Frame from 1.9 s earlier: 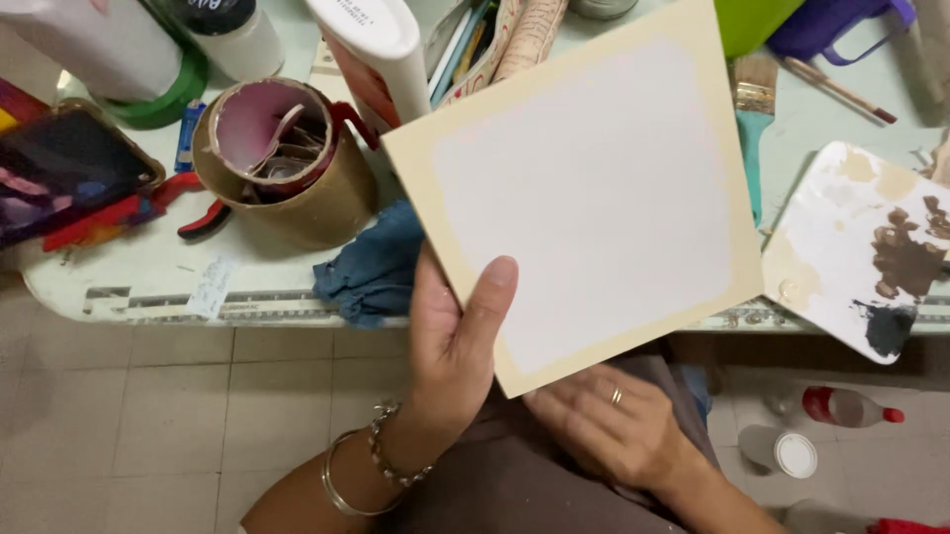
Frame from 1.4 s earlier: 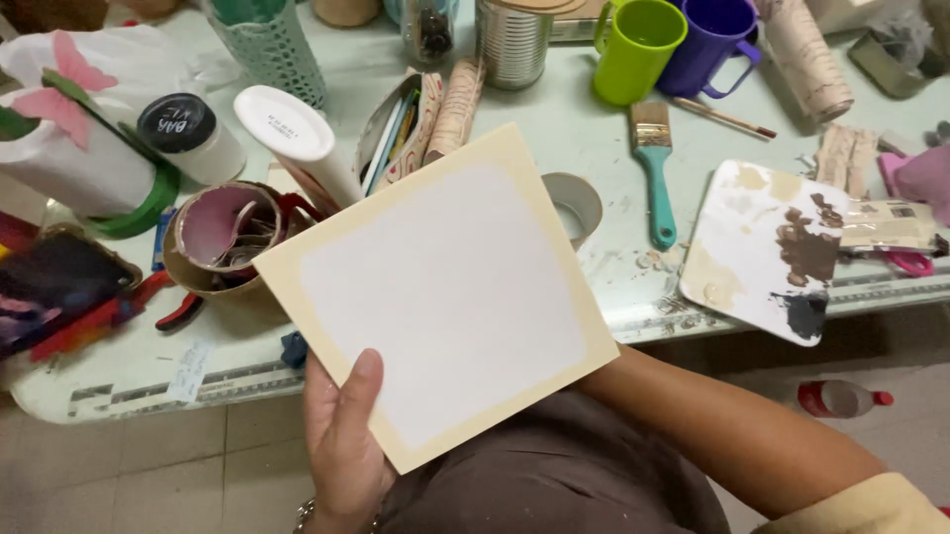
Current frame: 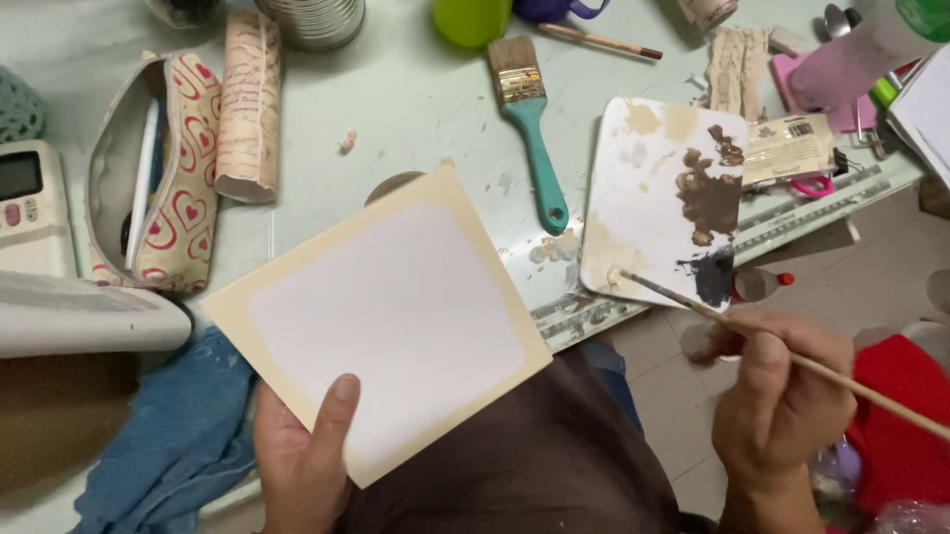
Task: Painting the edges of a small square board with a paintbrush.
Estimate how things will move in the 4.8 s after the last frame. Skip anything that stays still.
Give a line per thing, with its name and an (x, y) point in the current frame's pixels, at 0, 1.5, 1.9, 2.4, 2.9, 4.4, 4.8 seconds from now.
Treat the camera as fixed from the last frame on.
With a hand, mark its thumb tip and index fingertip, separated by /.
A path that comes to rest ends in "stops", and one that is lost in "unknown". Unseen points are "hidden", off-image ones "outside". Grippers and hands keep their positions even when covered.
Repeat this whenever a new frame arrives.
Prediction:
square white board with cream border: (383, 322) (358, 304) (357, 304) (357, 301) (355, 298) (336, 280) (330, 283)
long thin wooden paintbrush: (794, 357) (622, 436) (647, 419) (639, 420) (614, 436) (556, 453) (552, 462)
left hand: (346, 384)/(311, 332) (330, 381)/(289, 335) (330, 382)/(291, 335) (330, 380)/(292, 334) (324, 376)/(287, 329) (305, 369)/(267, 321) (299, 363)/(260, 315)
right hand: (769, 338)/(756, 317) (602, 441)/(615, 419) (626, 416)/(635, 409) (618, 419)/(629, 414) (609, 448)/(605, 433) (553, 469)/(553, 461) (545, 471)/(545, 454)

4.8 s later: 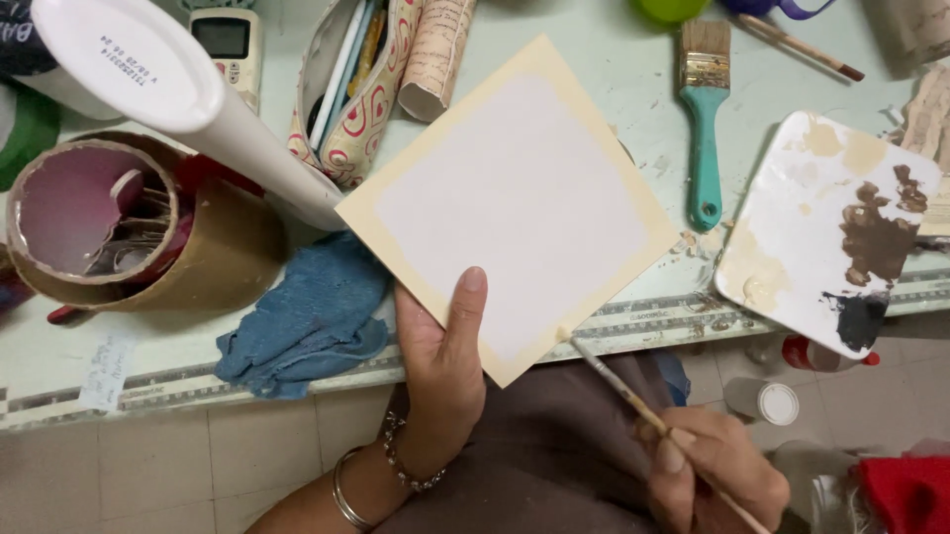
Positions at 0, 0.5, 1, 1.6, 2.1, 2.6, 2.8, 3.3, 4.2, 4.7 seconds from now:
square white board with cream border: (514, 212) (518, 212) (514, 211) (525, 225) (526, 230) (530, 234) (530, 240) (529, 248) (514, 232) (514, 233)
long thin wooden paintbrush: (680, 445) (629, 480) (666, 459) (625, 482) (638, 478) (610, 512) (695, 467) (725, 468) (938, 427) (884, 466)
left hand: (472, 278)/(432, 225) (475, 280)/(430, 225) (471, 281)/(436, 231) (469, 268)/(462, 223) (465, 266)/(460, 230) (470, 267)/(469, 229) (471, 272)/(469, 231) (472, 276)/(465, 237) (471, 319)/(423, 248) (475, 319)/(425, 245)
right hand: (669, 451)/(674, 435) (633, 480)/(629, 472) (655, 465)/(666, 459) (628, 486)/(614, 446) (641, 489)/(629, 457) (601, 514)/(594, 485) (691, 483)/(701, 476) (721, 482)/(732, 472) (917, 427)/outside (873, 462)/(875, 437)

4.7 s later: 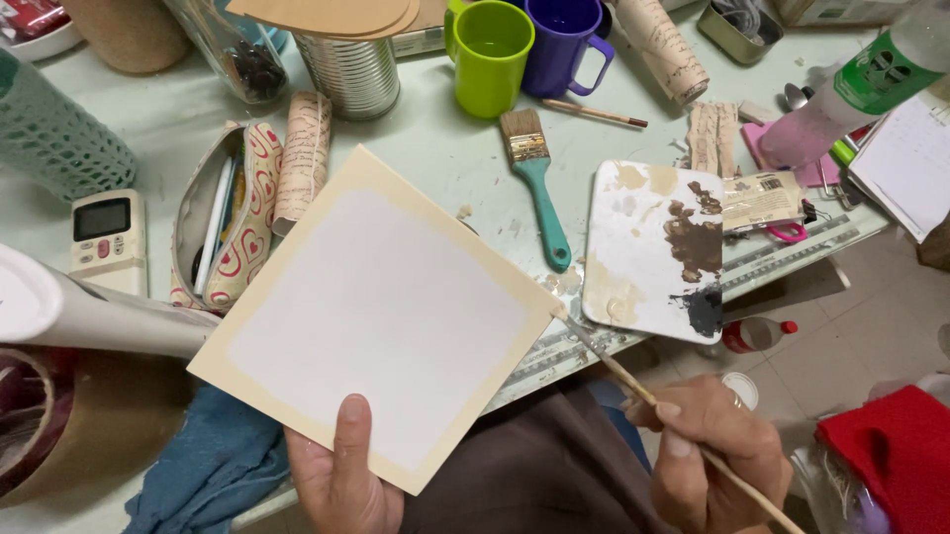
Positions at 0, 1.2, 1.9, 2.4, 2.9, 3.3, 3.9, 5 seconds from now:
square white board with cream border: (380, 320) (408, 296) (419, 329) (446, 371) (426, 345) (406, 333) (403, 328) (386, 323)
long thin wooden paintbrush: (684, 432) (635, 354) (630, 295) (639, 282) (705, 333) (769, 347) (756, 328) (622, 446)
left hand: (353, 406)/(307, 352) (379, 410)/(345, 362) (330, 469)/(351, 409) (402, 436)/(404, 377) (400, 411)/(400, 369) (386, 395)/(371, 347) (378, 395)/(351, 345) (377, 397)/(346, 346)
right hand: (678, 430)/(671, 410) (588, 375)/(617, 341) (541, 323)/(552, 261) (616, 269)/(617, 290) (697, 347)/(695, 312) (732, 328)/(728, 318) (682, 331)/(674, 320) (602, 438)/(603, 425)

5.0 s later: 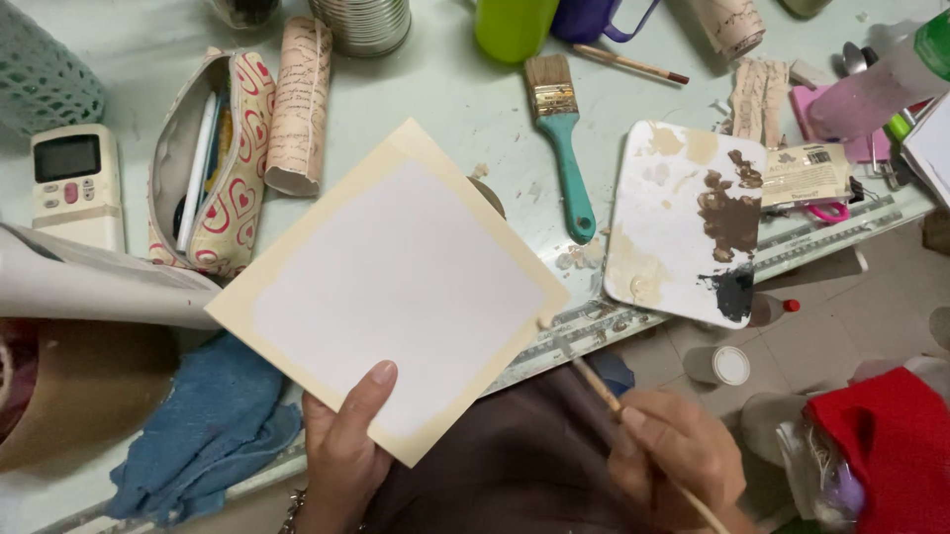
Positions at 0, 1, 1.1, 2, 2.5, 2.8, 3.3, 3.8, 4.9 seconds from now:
square white board with cream border: (396, 292) (397, 291) (398, 290) (406, 296) (409, 298) (415, 304) (426, 309) (415, 300) (393, 279)
long thin wooden paintbrush: (649, 438) (661, 416) (650, 432) (718, 385) (753, 383) (707, 333) (773, 304) (748, 288) (711, 367)
left hand: (386, 372)/(351, 315) (384, 370)/(348, 313) (386, 370)/(350, 319) (390, 374)/(361, 321) (391, 374)/(360, 318) (393, 380)/(362, 323) (402, 382)/(382, 336) (393, 369)/(362, 321) (422, 378)/(394, 321)
right hand: (625, 426)/(631, 415) (630, 388)/(651, 385) (628, 406)/(637, 405) (676, 356)/(672, 340) (709, 354)/(699, 347) (652, 307)/(645, 296) (704, 281)/(687, 291) (713, 290)/(693, 278) (659, 341)/(648, 327)

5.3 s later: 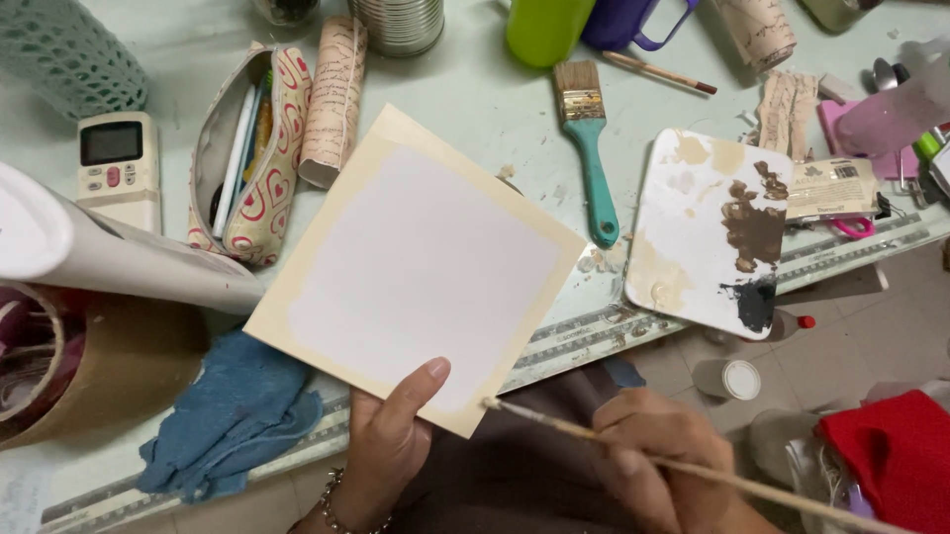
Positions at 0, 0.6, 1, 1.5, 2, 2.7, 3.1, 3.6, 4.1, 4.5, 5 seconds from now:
long thin wooden paintbrush: (677, 464) (817, 340) (697, 432) (641, 464) (622, 482) (634, 439) (599, 487) (580, 499) (626, 466) (598, 493) (609, 489)
left hand: (438, 366)/(412, 311) (424, 362)/(400, 307) (422, 361)/(400, 317) (427, 362)/(397, 311) (431, 362)/(403, 313) (432, 361)/(404, 311) (428, 357)/(393, 303) (425, 356)/(401, 313) (411, 346)/(384, 295) stops
right hand: (621, 454)/(611, 446) (757, 316)/(757, 316) (682, 420)/(681, 411) (614, 453)/(614, 453) (601, 468)/(585, 483) (618, 433)/(620, 421) (582, 488)/(582, 502) (558, 501)/(553, 503) (615, 461)/(602, 463) (589, 489)/(593, 483) (603, 493)/(604, 484)

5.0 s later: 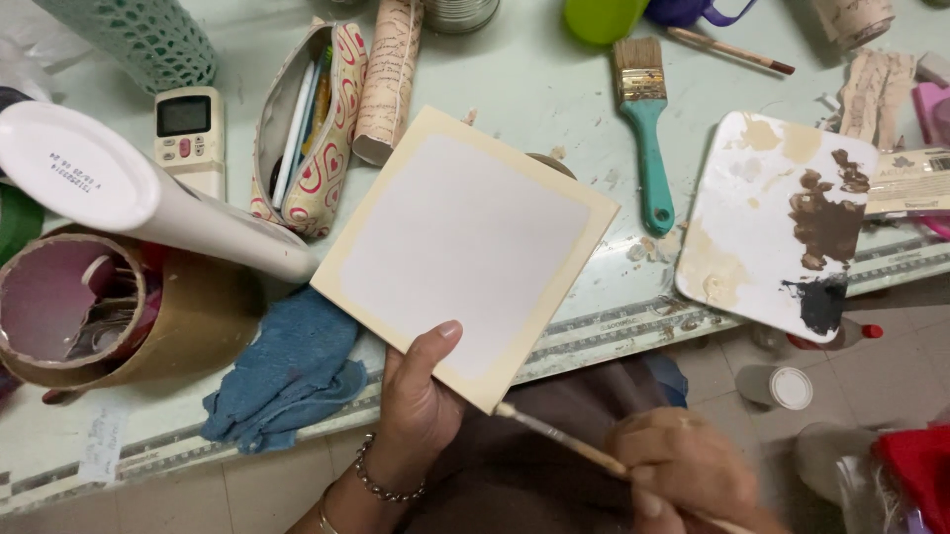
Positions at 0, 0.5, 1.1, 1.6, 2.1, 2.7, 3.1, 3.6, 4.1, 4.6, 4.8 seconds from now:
long thin wooden paintbrush: (653, 485) (753, 390) (764, 386) (748, 381) (656, 404) (757, 392) (600, 478) (620, 472) (598, 500) (607, 499) (595, 488)
left hand: (453, 328)/(428, 272) (448, 330)/(426, 273) (431, 335)/(436, 280) (428, 332)/(431, 279) (429, 329)/(430, 277) (434, 328)/(434, 275) (435, 322)/(448, 275) stops
right hand: (647, 489)/(648, 480) (727, 363)/(753, 364) (727, 374)/(731, 367) (717, 351)/(738, 344) (635, 393)/(661, 391) (740, 368)/(744, 365) (576, 478)/(591, 471) (608, 468)/(614, 470) (576, 496)/(599, 498) (594, 493)/(612, 495) (587, 496)/(582, 449)

